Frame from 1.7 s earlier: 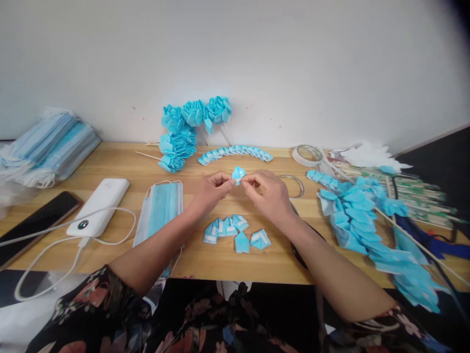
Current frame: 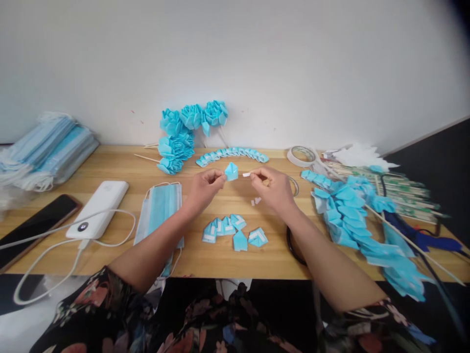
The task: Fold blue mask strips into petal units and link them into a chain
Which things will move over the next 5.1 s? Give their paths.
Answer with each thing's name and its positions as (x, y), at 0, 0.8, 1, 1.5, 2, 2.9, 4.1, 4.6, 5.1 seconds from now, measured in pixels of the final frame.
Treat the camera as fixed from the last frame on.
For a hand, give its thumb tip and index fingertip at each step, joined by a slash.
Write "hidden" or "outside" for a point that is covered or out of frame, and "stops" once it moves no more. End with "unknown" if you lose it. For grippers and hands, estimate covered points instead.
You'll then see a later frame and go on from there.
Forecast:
folded blue petal unit: (231, 172) (226, 167) (235, 174) (243, 169) (238, 177) (234, 185) (234, 186) (236, 178) (236, 183)
folded blue petal unit: hidden (208, 193) (208, 193) (208, 193) (210, 190) (225, 183) (226, 182) stops
left hand: (226, 177)/(223, 184) (221, 173)/(220, 178) (229, 179)/(225, 185) (210, 161)/(214, 167) (210, 183)/(211, 183) (224, 176)/(225, 173) (234, 181)/(233, 174) (227, 180)/(231, 170) (227, 180)/(232, 172)
right hand: (253, 176)/(248, 179) (261, 196)/(258, 196) (255, 183)/(250, 179) (249, 167)/(250, 172) (245, 176)/(245, 178) (239, 182)/(241, 185) (239, 183)/(241, 186) (246, 174)/(236, 175) (240, 187)/(232, 174)

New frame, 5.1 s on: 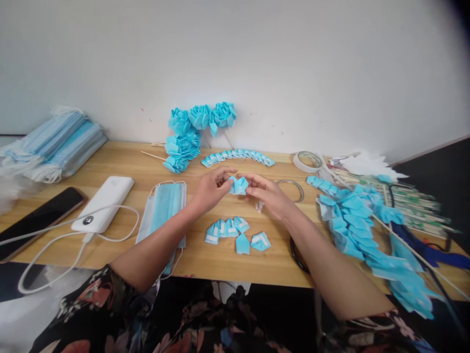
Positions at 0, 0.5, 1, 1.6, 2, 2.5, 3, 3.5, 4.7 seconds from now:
folded blue petal unit: (235, 184) (234, 188) (238, 174) (235, 176) (236, 174) (234, 177) (238, 180) (240, 180) (241, 183)
left hand: (233, 181)/(237, 173) (237, 177)/(239, 168) (246, 186)/(243, 195) (236, 187)/(235, 194) (239, 180)/(238, 192) (238, 185)/(234, 193) (239, 190)/(234, 198) (238, 187)/(237, 189) (236, 188)/(235, 193)
right hand: (245, 189)/(238, 176) (246, 183)/(241, 176) (252, 176)/(251, 167) (248, 180)/(246, 171) (250, 178)/(248, 171) (249, 178)/(248, 171) (246, 186)/(241, 172) (248, 185)/(244, 173) (245, 188)/(239, 175)

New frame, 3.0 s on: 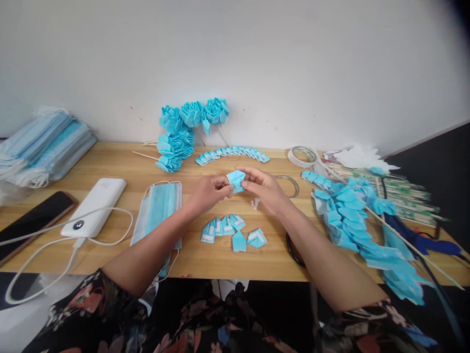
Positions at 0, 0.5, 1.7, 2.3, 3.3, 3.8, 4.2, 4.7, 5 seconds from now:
folded blue petal unit: (238, 180) (240, 180) (240, 183) (241, 183) (220, 156) (204, 178) stops
folded blue petal unit: (232, 177) (234, 177) (235, 181) (234, 180) (211, 152) (196, 177) stops
folded blue petal unit with white tape: (256, 238) (256, 238) (256, 238) (256, 238) (256, 238) (256, 238) (256, 238) (256, 239) (260, 228)
left hand: (233, 188)/(229, 196) (233, 184)/(232, 186) (231, 186)/(230, 190) (231, 185)/(230, 190) (212, 158)/(207, 165) (200, 183)/(198, 186) (195, 194)/(189, 205) (232, 220)/(231, 226) (240, 215)/(238, 221)
right hand: (240, 183)/(236, 169) (242, 182)/(238, 170) (240, 185)/(234, 172) (245, 182)/(237, 168) (252, 172)/(245, 165) (254, 171)/(248, 166) (245, 181)/(238, 176) (264, 232)/(258, 233) (271, 226)/(270, 227)

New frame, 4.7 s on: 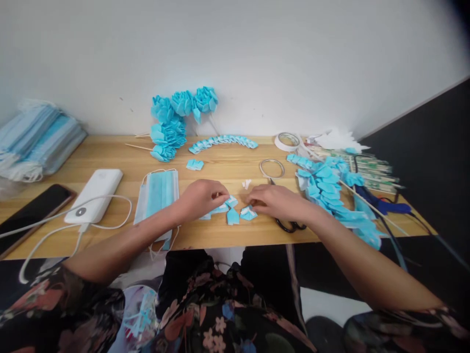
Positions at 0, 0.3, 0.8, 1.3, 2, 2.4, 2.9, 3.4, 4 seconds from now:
folded blue petal unit with white tape: (248, 213) (251, 203) (241, 159) (237, 165) (237, 169) (235, 165) (231, 166) (233, 167) (228, 164)
left hand: (226, 197)/(226, 203) (233, 190)/(231, 197) (245, 164)/(242, 169) (238, 164)/(232, 173) (239, 173)/(226, 179) (238, 170)/(228, 177) (236, 168)/(229, 175) (236, 169)/(232, 176) (231, 166)/(226, 174)
right hand: (255, 207)/(250, 208) (260, 200)/(259, 201) (246, 164)/(244, 154) (237, 167)/(231, 159) (241, 160)/(234, 160) (244, 155)/(236, 156) (239, 164)/(233, 156) (241, 160)/(235, 155) (237, 166)/(234, 166)

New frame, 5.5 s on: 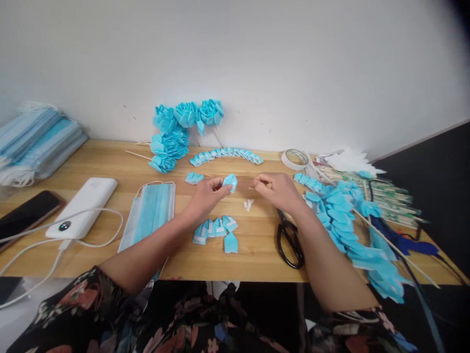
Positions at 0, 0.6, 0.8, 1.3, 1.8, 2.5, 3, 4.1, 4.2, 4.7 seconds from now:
folded blue petal unit with white tape: (231, 182) (234, 183) (237, 179) (234, 180) (234, 178) (233, 181) (234, 180) (236, 180) (238, 182) (244, 193)
left hand: (232, 186)/(226, 194) (238, 187)/(230, 196) (235, 182)/(232, 187) (233, 185)/(228, 192) (232, 184)/(229, 191) (233, 187)/(231, 193) (233, 187)/(231, 192) (232, 185)/(227, 192) (234, 188)/(228, 194) (237, 195)/(233, 201)
right hand: (255, 183)/(254, 191) (238, 193)/(244, 197) (241, 188)/(247, 195) (242, 186)/(243, 190) (244, 185)/(239, 187) (240, 189)/(237, 191) (240, 189)/(236, 191) (251, 182)/(248, 183) (251, 179)/(245, 185) (247, 184)/(244, 186)

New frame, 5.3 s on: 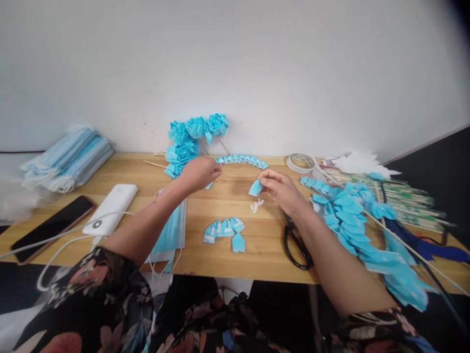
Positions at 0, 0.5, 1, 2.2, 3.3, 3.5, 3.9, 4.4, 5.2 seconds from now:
folded blue petal unit: (209, 185) (209, 184) (233, 187) (236, 198) (238, 198) (238, 198) (238, 198) (239, 196) (240, 187)
folded blue petal unit: (202, 185) (203, 187) (226, 188) (229, 200) (231, 201) (231, 201) (231, 201) (232, 198) (234, 191)
folded blue petal unit with white tape: (256, 187) (250, 193) (249, 196) (245, 198) (246, 198) (246, 198) (246, 198) (246, 194) (247, 183)
left hand: (217, 172)/(216, 177) (206, 179)/(207, 182) (233, 182)/(228, 181) (239, 192)/(246, 184) (244, 190)/(251, 187) (243, 189)/(250, 185) (243, 188)/(250, 184) (242, 190)/(246, 180) (240, 182)/(242, 171)
right hand: (260, 180)/(259, 183) (253, 186)/(254, 188) (251, 187)/(252, 190) (245, 189)/(247, 193) (245, 189)/(249, 194) (245, 189)/(249, 193) (246, 189)/(248, 193) (250, 181)/(246, 189) (243, 193)/(241, 192)

